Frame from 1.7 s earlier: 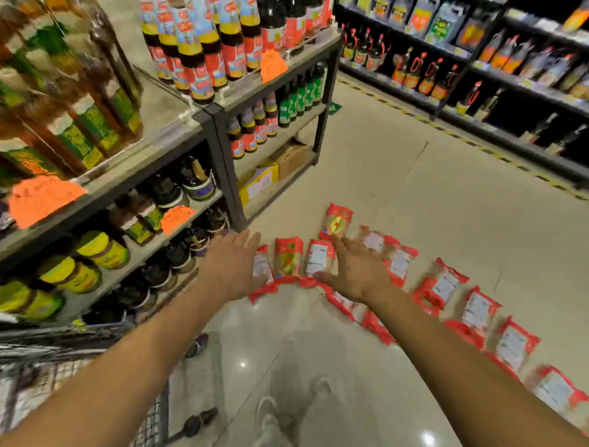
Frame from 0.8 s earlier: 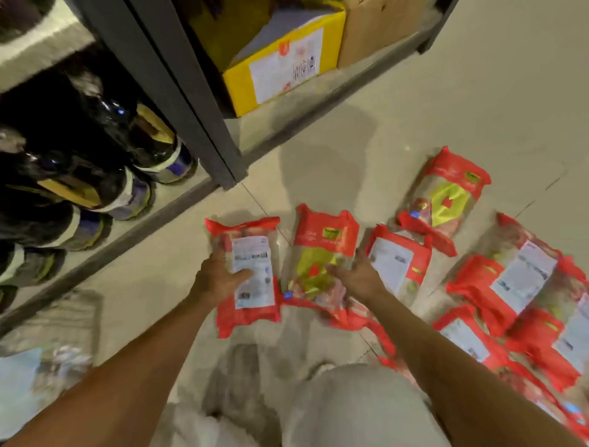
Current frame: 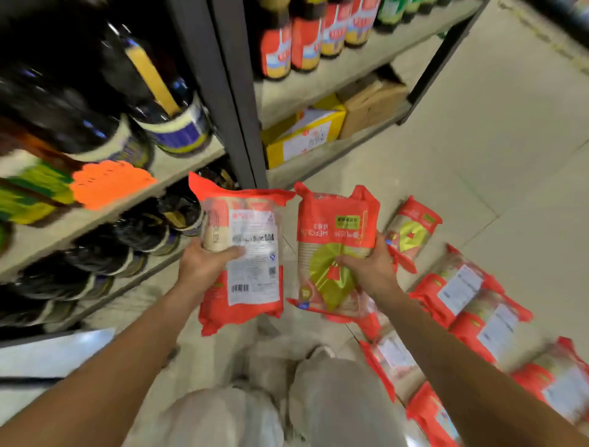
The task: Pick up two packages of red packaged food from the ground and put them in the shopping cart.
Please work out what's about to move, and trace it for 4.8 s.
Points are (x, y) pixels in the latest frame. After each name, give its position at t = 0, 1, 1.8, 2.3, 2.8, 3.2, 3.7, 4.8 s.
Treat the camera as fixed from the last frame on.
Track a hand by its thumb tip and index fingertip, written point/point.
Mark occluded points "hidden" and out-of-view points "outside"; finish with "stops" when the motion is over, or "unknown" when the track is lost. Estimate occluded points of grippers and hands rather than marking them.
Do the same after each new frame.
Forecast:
red food package with white label: (242, 256) hidden hidden hidden outside outside stops
red food package with gold emblem: (334, 255) hidden hidden outside outside outside outside hidden

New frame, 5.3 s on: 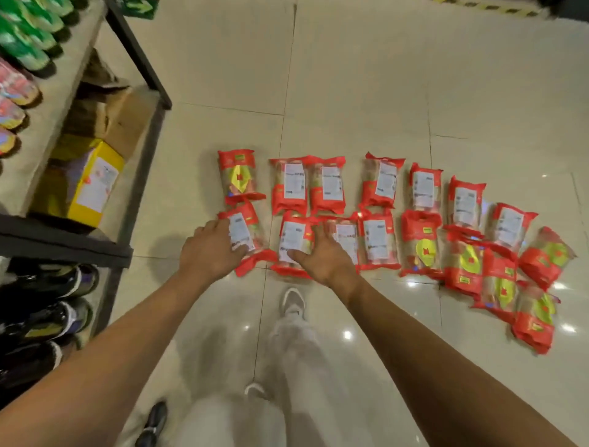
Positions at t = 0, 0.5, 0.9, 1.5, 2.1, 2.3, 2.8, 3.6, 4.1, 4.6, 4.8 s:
red food package with white label: (244, 236) (244, 234) (245, 240) (127, 139) hidden hidden hidden hidden outside outside outside
red food package with white label: (293, 243) (294, 242) (297, 240) (254, 127) hidden hidden hidden outside outside outside outside
left hand: (245, 246)/(226, 224) (244, 230)/(226, 230) (247, 232)/(240, 237) (119, 130)/(93, 125) unknown
right hand: (286, 251)/(310, 228) (287, 239)/(305, 236) (292, 247)/(299, 244) (249, 122)/(276, 88) unknown

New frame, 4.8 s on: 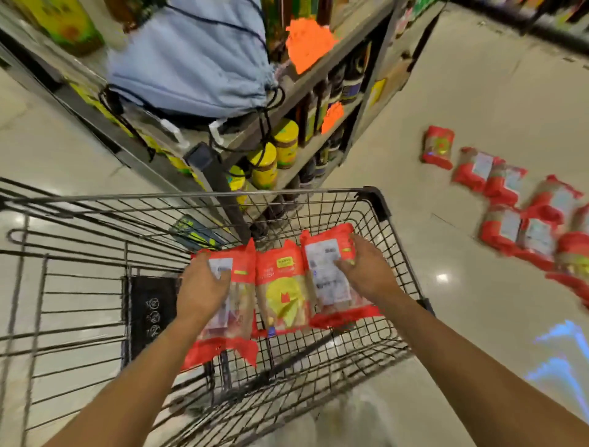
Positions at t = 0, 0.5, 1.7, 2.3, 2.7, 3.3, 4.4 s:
red food package with gold emblem: (438, 147) (438, 147) (438, 147) (438, 147) (439, 145) (441, 135) outside
red food package with white label: (476, 169) (476, 169) (476, 169) (476, 169) (475, 167) (488, 159) outside
left hand: (229, 271)/(214, 265) outside outside (558, 72)/(547, 60) (460, 139)/(442, 135) (458, 129)/(443, 129) outside
right hand: (332, 261)/(345, 244) outside outside outside (485, 159)/(492, 162) (496, 152)/(507, 150) outside

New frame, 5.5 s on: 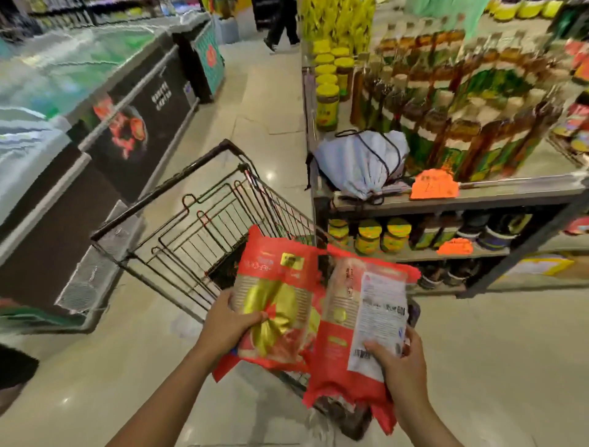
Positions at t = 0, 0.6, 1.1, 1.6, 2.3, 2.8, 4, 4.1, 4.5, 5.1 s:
red food package with gold emblem: (274, 302) (307, 296) (311, 295) (307, 336) hidden hidden hidden hidden hidden hidden
red food package with white label: (361, 332) (349, 340) (348, 330) (354, 336) stops
left hand: (269, 316)/(248, 294) (307, 297)/(294, 288) (305, 298)/(300, 288) (485, 389)/(518, 333) unknown
right hand: (366, 340)/(394, 320) (340, 338)/(363, 334) (348, 325)/(361, 322) (493, 433)/outside unknown

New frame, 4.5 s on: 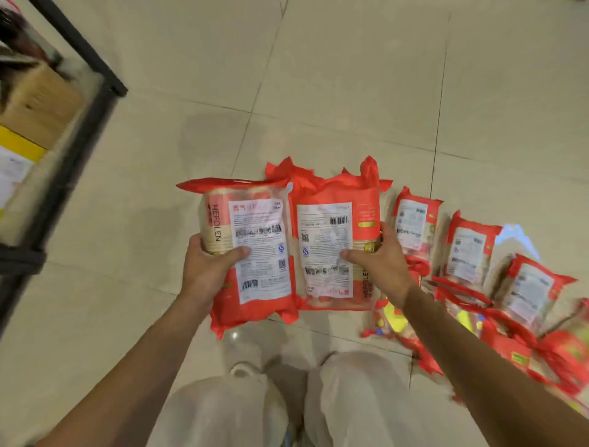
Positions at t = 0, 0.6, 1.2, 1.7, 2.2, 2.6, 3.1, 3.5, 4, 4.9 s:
red food package with white label: (250, 251) hidden hidden hidden hidden outside hidden hidden hidden hidden
red food package with white label: (335, 241) hidden hidden hidden hidden outside outside stops

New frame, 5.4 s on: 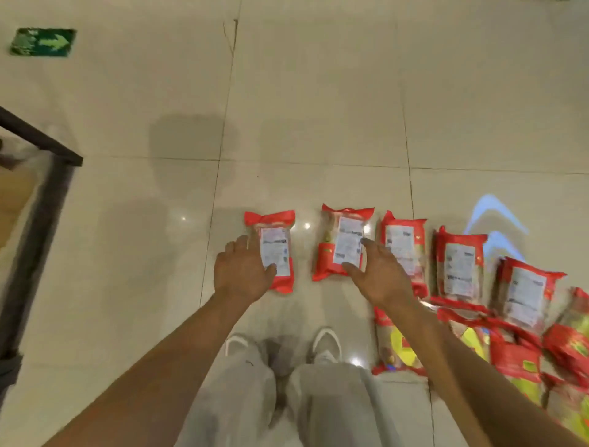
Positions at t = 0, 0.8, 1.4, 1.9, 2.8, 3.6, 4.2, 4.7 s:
red food package with white label: (273, 251) (265, 235) hidden hidden hidden hidden hidden hidden
red food package with white label: (343, 242) (338, 232) hidden hidden hidden hidden hidden hidden
left hand: (272, 264)/(253, 236) (267, 240)/(250, 238) unknown
right hand: (345, 263)/(365, 243) (338, 235)/(360, 218) unknown

